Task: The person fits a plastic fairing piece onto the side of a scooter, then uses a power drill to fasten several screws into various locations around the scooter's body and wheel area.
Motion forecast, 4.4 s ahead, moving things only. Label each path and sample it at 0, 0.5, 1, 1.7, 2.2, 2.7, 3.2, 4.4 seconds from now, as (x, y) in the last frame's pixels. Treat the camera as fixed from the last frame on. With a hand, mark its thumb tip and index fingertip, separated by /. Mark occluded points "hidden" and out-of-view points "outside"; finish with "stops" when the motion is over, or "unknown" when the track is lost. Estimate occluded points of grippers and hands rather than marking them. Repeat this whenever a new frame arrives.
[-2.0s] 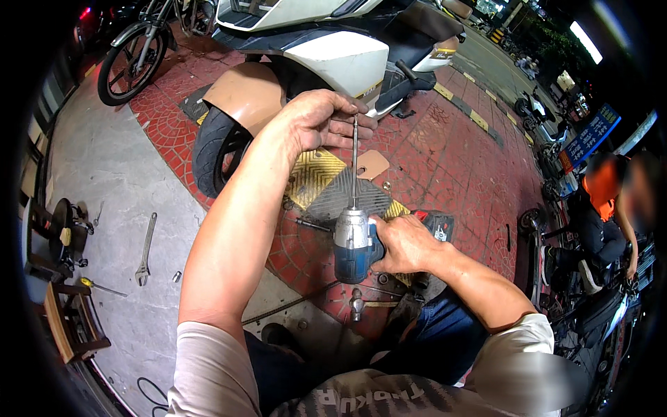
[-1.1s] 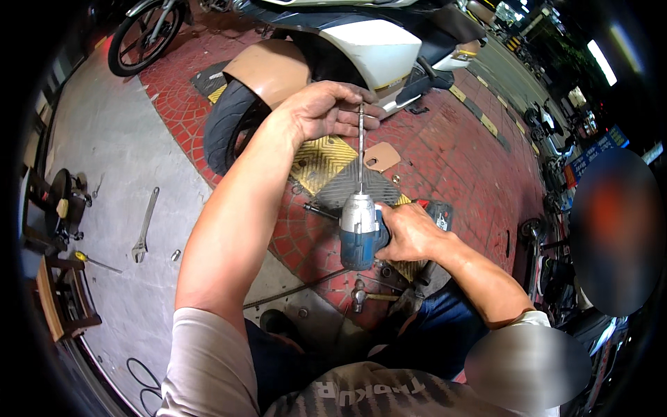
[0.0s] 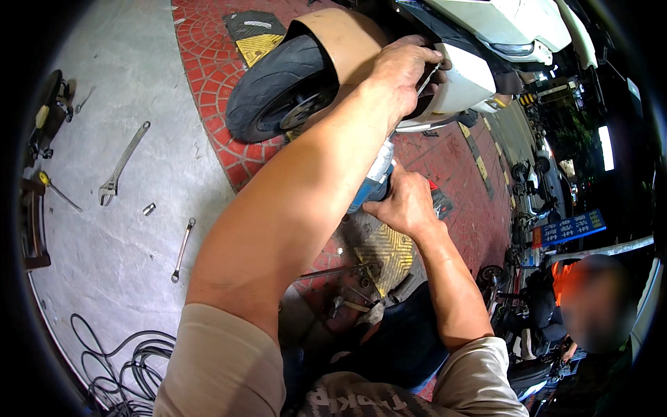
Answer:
blue and silver cordless impact driver: (377, 179) (372, 178) (396, 170) (400, 147) (399, 140) hidden hidden (369, 131)
scooter front wheel with tan fender: (304, 77) (304, 77) (304, 77) (304, 77) (304, 77) (304, 77) (304, 77) (325, 82)
small dark screw: (441, 62) (438, 64) hidden hidden hidden hidden hidden (433, 42)
left hand: (439, 55)/(443, 50) (438, 54)/(441, 46) (432, 48)/(433, 44) (432, 41)/(433, 43) (428, 38)/(429, 41) (428, 38)/(428, 42) (429, 40)/(429, 43) (324, 42)/(306, 27)
right hand: (372, 202)/(385, 170) (373, 203)/(390, 165) (387, 197)/(405, 168) (387, 169)/(403, 140) (391, 160)/(407, 133) (384, 157)/(401, 133) (384, 156)/(400, 132) (380, 157)/(392, 125)

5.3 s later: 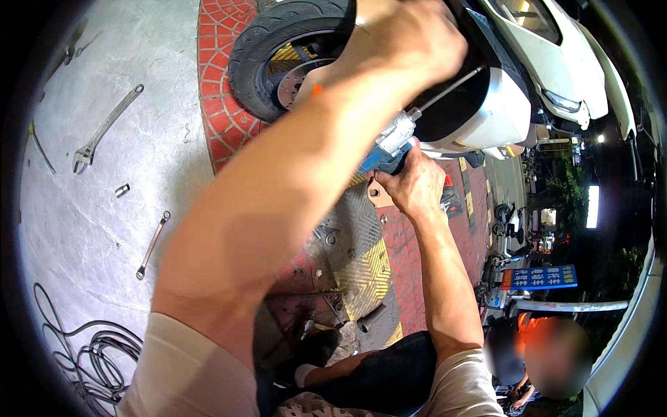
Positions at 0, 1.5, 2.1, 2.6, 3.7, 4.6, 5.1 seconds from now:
blue and silver cordless impact driver: (390, 146) hidden hidden hidden hidden (284, 289) (297, 280)
small dark screw: (482, 69) hidden hidden hidden hidden (344, 137) (365, 113)
left hand: (452, 30)/(439, 22) (479, 59)/(480, 55) (475, 57)/(474, 52) (480, 63)/(477, 53) (472, 75)/(471, 65) (341, 156)/(344, 138) (360, 126)/(362, 109)
right hand: (380, 176)/(405, 146) (381, 156)/(399, 136) (377, 155)/(395, 143) (386, 158)/(402, 144) (370, 175)/(389, 150) (276, 273)/(266, 267) (283, 256)/(282, 244)

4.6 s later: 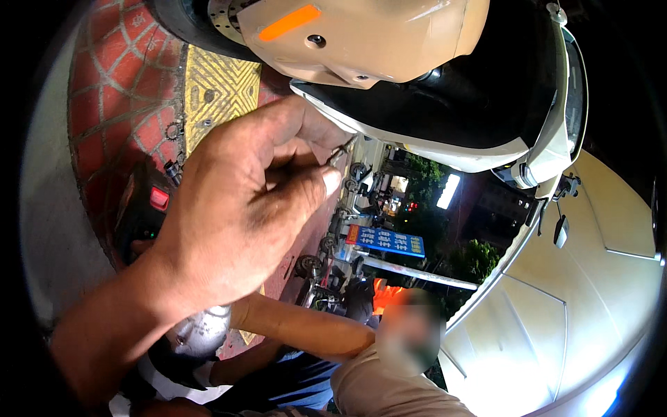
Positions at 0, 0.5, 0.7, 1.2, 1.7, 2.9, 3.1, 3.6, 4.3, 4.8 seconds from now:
blue and silver cordless impact driver: (193, 328) (202, 308) (320, 223) (386, 205) hidden (341, 152) (338, 150) (340, 164) (376, 180) (192, 129)
small dark screw: (346, 145) (392, 122) (489, 126) (519, 127) hidden (489, 99) (489, 95) (494, 103) hidden hidden
left hand: (330, 176)/(343, 146) (377, 139)/(383, 109) (466, 132)/(468, 117) (490, 131)/(504, 114) (489, 133)/(501, 113) (473, 109)/(487, 76) (472, 105)/(485, 73) (486, 115)/(493, 85) (481, 106)/(490, 79) (492, 109)/(498, 89)
right hand: (176, 308)/(158, 295) (178, 276)/(170, 251) (276, 214)/(283, 187) (359, 195)/(366, 173) (358, 194)/(360, 178) (337, 155)/(363, 131) (336, 156)/(362, 130) (331, 156)/(374, 141) (355, 164)/(345, 128) (334, 146)/(332, 107)

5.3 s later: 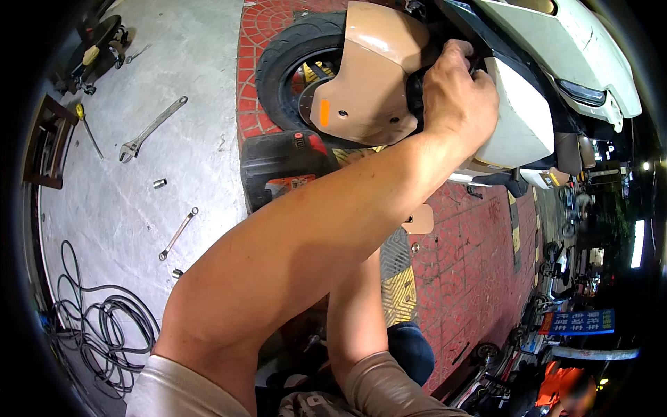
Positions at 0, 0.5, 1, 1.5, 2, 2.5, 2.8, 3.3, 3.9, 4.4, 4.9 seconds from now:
blue and silver cordless impact driver: (289, 169) (423, 164) (417, 160) (414, 155) (418, 161) (387, 190) (423, 237) (420, 299) (428, 313) (425, 313) (405, 318)
left hand: (475, 70)/(466, 54) (499, 29)/(484, 43) (492, 33)/(470, 41) (499, 27)/(482, 43) (500, 34)/(485, 46) (443, 58)/(436, 77) (421, 120)/(423, 134) (384, 160)/(375, 155) (413, 160)/(408, 151) (407, 159)/(398, 153) (430, 120)/(435, 113)
right hand: (398, 169)/(375, 143) (396, 159)/(389, 149) (394, 155)/(389, 145) (392, 151)/(387, 145) (397, 153)/(387, 140) (375, 184)/(365, 173) (405, 233)/(407, 229) (415, 287)/(423, 289) (415, 302)/(411, 303) (411, 302)/(411, 298) (390, 302)/(403, 300)

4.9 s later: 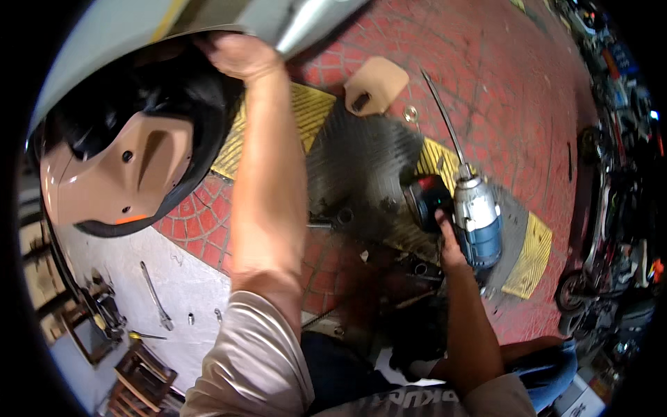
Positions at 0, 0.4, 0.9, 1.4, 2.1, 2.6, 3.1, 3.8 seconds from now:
blue and silver cordless impact driver: (469, 217) (452, 218) (451, 232) (452, 213) (476, 191) (474, 184) (477, 186) (407, 226)
left hand: (203, 35)/(210, 19) (239, 70)/(234, 61) (248, 72)/(233, 65) (252, 66)/(237, 70) (257, 108)/(244, 104) (265, 207)/(261, 204) (270, 187)/(265, 187) (308, 90)/(315, 96)
right hand: (436, 212)/(448, 196) (423, 218)/(438, 200) (423, 224)/(444, 199) (429, 210)/(437, 198) (438, 194)/(445, 183) (440, 195)/(439, 183) (443, 196)/(440, 182) (395, 229)/(404, 218)

